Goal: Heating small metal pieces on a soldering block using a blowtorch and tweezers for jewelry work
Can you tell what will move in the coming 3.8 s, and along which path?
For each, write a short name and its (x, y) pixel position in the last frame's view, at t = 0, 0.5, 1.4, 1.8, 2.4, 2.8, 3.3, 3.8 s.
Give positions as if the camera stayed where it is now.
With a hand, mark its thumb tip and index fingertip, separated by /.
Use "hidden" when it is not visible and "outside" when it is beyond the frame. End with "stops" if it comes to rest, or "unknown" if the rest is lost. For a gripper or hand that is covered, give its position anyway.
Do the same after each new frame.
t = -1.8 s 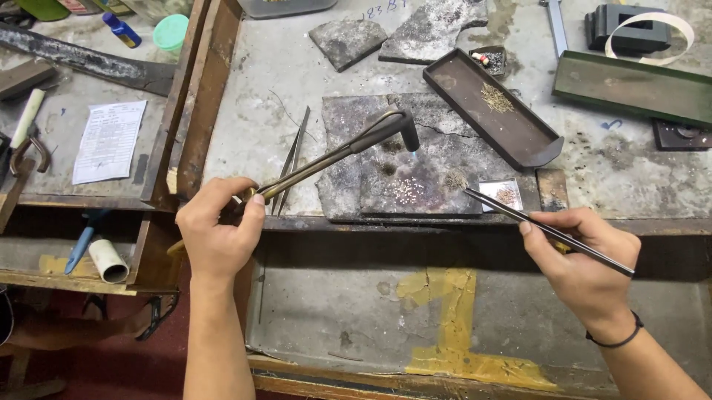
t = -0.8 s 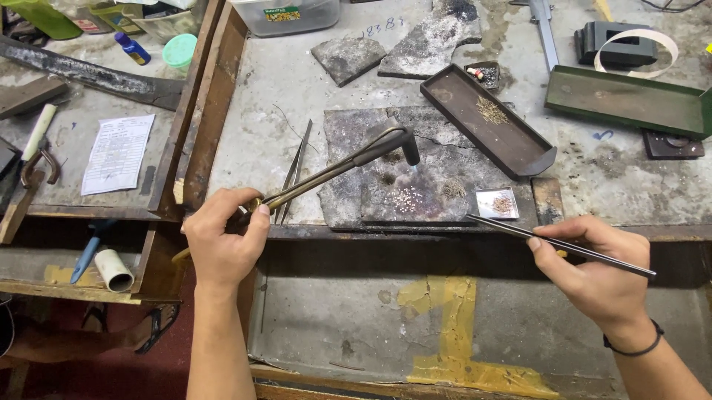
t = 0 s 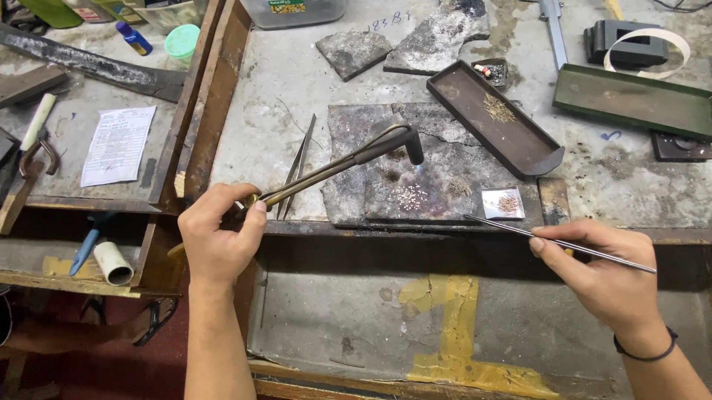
brass blowtorch with black nozzle: (325, 173) (323, 171) (317, 167) (320, 169) (327, 182) (329, 186) (342, 195) (345, 197)
long steel tweezers: (560, 242) (546, 240) (497, 227) (501, 228) (547, 238) (543, 236) (540, 238) (539, 241)
left hand: (258, 201)/(257, 193) (256, 200)/(256, 192) (250, 199)/(250, 191) (250, 201)/(249, 194) (257, 205)/(257, 197) (259, 207)/(260, 198) (271, 210)/(272, 202) (273, 210)/(275, 203)
right hand: (536, 239)/(538, 234) (524, 239)/(529, 233) (481, 222)/(486, 216) (484, 223)/(487, 219) (528, 234)/(532, 225) (523, 232)/(528, 224) (519, 243)/(523, 233) (520, 246)/(524, 236)

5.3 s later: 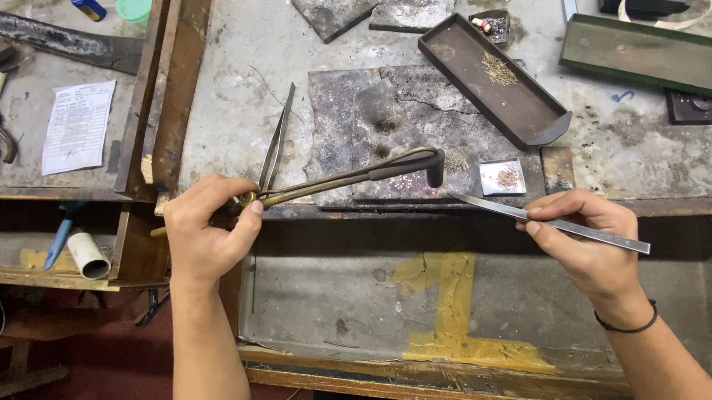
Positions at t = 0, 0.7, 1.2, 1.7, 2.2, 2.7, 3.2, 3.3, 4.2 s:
brass blowtorch with black nozzle: (333, 183) (332, 183) (333, 183) (321, 178) (329, 182) (333, 182) (332, 181) (321, 176) (288, 150)
long steel tweezers: (548, 221) (548, 222) (547, 221) (541, 222) (538, 222) (538, 223) (537, 222) (538, 222) (619, 226)
left hand: (253, 200)/(254, 191) (251, 198)/(254, 190) (253, 198)/(254, 189) (243, 196)/(243, 188) (249, 198)/(250, 190) (253, 198)/(253, 190) (253, 197)/(252, 191) (243, 196)/(244, 187) (223, 188)/(222, 178)
right hand: (526, 225)/(534, 219) (524, 226)/(533, 220) (523, 226)/(532, 220) (517, 225)/(527, 216) (514, 227)/(524, 218) (515, 225)/(524, 218) (516, 226)/(524, 221) (515, 225)/(524, 218) (588, 227)/(589, 217)

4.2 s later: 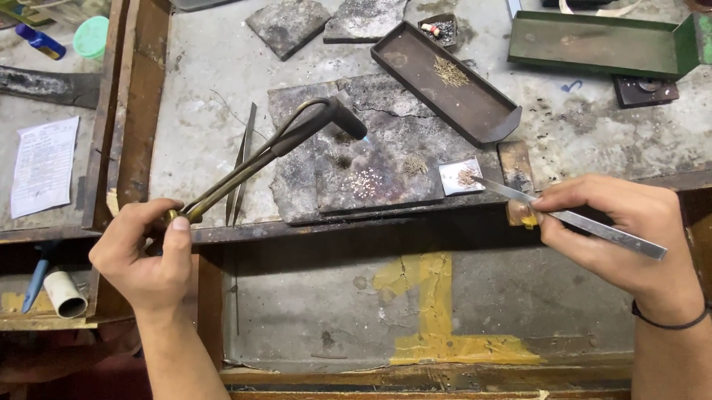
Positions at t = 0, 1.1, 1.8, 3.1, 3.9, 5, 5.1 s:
brass blowtorch with black nozzle: (245, 172) (252, 181) (276, 189) (279, 189) (282, 190) (246, 173) (246, 174)
long steel tweezers: (567, 216) (526, 207) (490, 222) (459, 223) (458, 222) (488, 228) (532, 224)
left hand: (179, 217)/(180, 206) (182, 220)/(183, 210) (198, 221)/(198, 211) (201, 219)/(201, 212) (203, 220)/(203, 213) (172, 217)/(172, 209) (172, 219)/(172, 209)
right hand: (540, 220)/(540, 210) (502, 204)/(508, 198) (472, 226)/(477, 213) (443, 223)/(449, 218) (443, 223)/(449, 216) (470, 228)/(477, 219) (506, 217)/(515, 207)

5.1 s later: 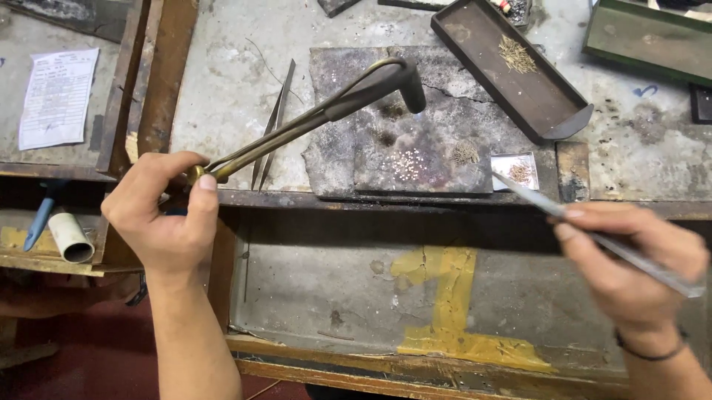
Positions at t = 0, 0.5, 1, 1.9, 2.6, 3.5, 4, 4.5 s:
brass blowtorch with black nozzle: (287, 136) (293, 142) (301, 154) (316, 160) (318, 160) (311, 151) (298, 146) (300, 145)
long steel tweezers: (592, 233) (646, 210) (589, 221) (524, 229) (504, 233) (504, 232) (623, 232) (620, 225)
left hand: (204, 174)/(204, 164) (214, 174)/(213, 164) (220, 178)/(218, 166) (226, 181)/(227, 172) (230, 180)/(231, 172) (221, 179)/(223, 169) (214, 175)/(213, 165) (218, 176)/(217, 163)
right hand: (561, 222)/(574, 213) (609, 197)/(619, 194) (562, 211)/(576, 210) (506, 231)/(516, 221) (488, 232)/(497, 226) (488, 232)/(498, 226) (594, 221)/(604, 215) (589, 220)/(605, 204)

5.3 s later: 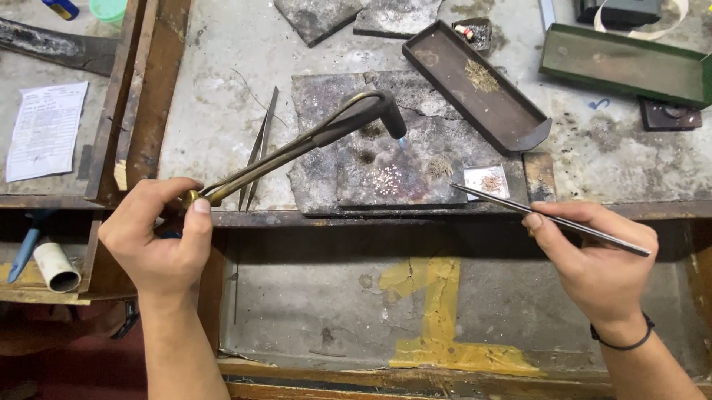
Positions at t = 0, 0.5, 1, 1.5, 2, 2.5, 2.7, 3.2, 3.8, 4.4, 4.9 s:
brass blowtorch with black nozzle: (278, 161) (281, 160) (295, 173) (298, 172) (300, 172) (302, 174) (302, 173) (299, 173) (270, 153) (263, 145) (256, 145)
long steel tweezers: (550, 218) (560, 227) (490, 225) (481, 225) (482, 226) (481, 226) (480, 227) (479, 226) (601, 224) (614, 217) (553, 220)
left hand: (199, 199)/(196, 187) (196, 199)/(195, 187) (208, 203)/(209, 194) (214, 201)/(213, 192) (215, 201)/(214, 192) (217, 201)/(217, 193) (217, 201)/(217, 193) (213, 201)/(213, 193) (188, 196)/(190, 185) (186, 194)/(186, 182) (180, 196)/(180, 183)
right hand: (530, 212)/(538, 206) (538, 219)/(548, 216) (479, 230)/(486, 217) (471, 234)/(480, 221) (471, 231)/(477, 220) (470, 231)/(476, 220) (469, 233)/(475, 222) (468, 230)/(474, 221) (583, 218)/(585, 213) (590, 207)/(602, 196) (534, 212)/(542, 206)

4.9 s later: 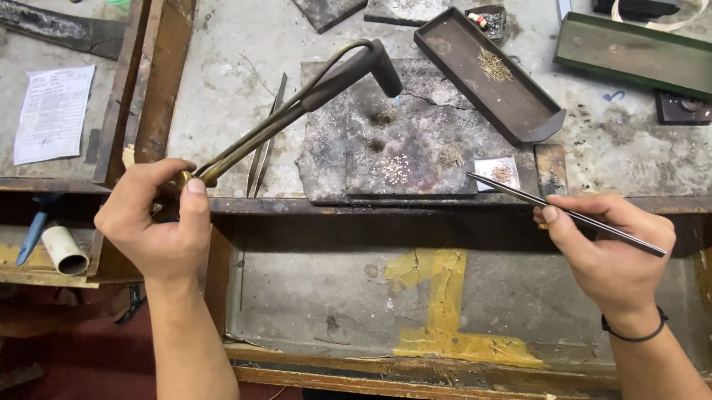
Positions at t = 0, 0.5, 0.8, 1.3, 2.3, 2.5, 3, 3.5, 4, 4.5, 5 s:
brass blowtorch with black nozzle: (268, 131) (291, 151) (303, 159) (306, 159) (287, 139) (288, 140) (297, 154) (299, 156) (308, 162) stops
long steel tweezers: (565, 212) (517, 215) (483, 217) (481, 219) (484, 203) (501, 205) (518, 198) (514, 195) (506, 198) (513, 188) (509, 194)
left hand: (192, 180)/(192, 167) (207, 185)/(204, 175) (216, 187)/(216, 180) (219, 185)/(218, 179) (201, 182)/(198, 172) (201, 182)/(199, 172) (210, 184)/(208, 177) (211, 188)/(210, 179) (221, 188)/(221, 180) stops
right hand: (546, 204)/(554, 198) (504, 219)/(510, 207) (473, 220)/(479, 211) (471, 219)/(475, 212) (473, 200)/(475, 196) (486, 202)/(489, 195) (505, 197)/(507, 189) (502, 195)/(501, 187) (495, 201)/(497, 190) (505, 187)/(503, 181) (498, 196)/(500, 186)

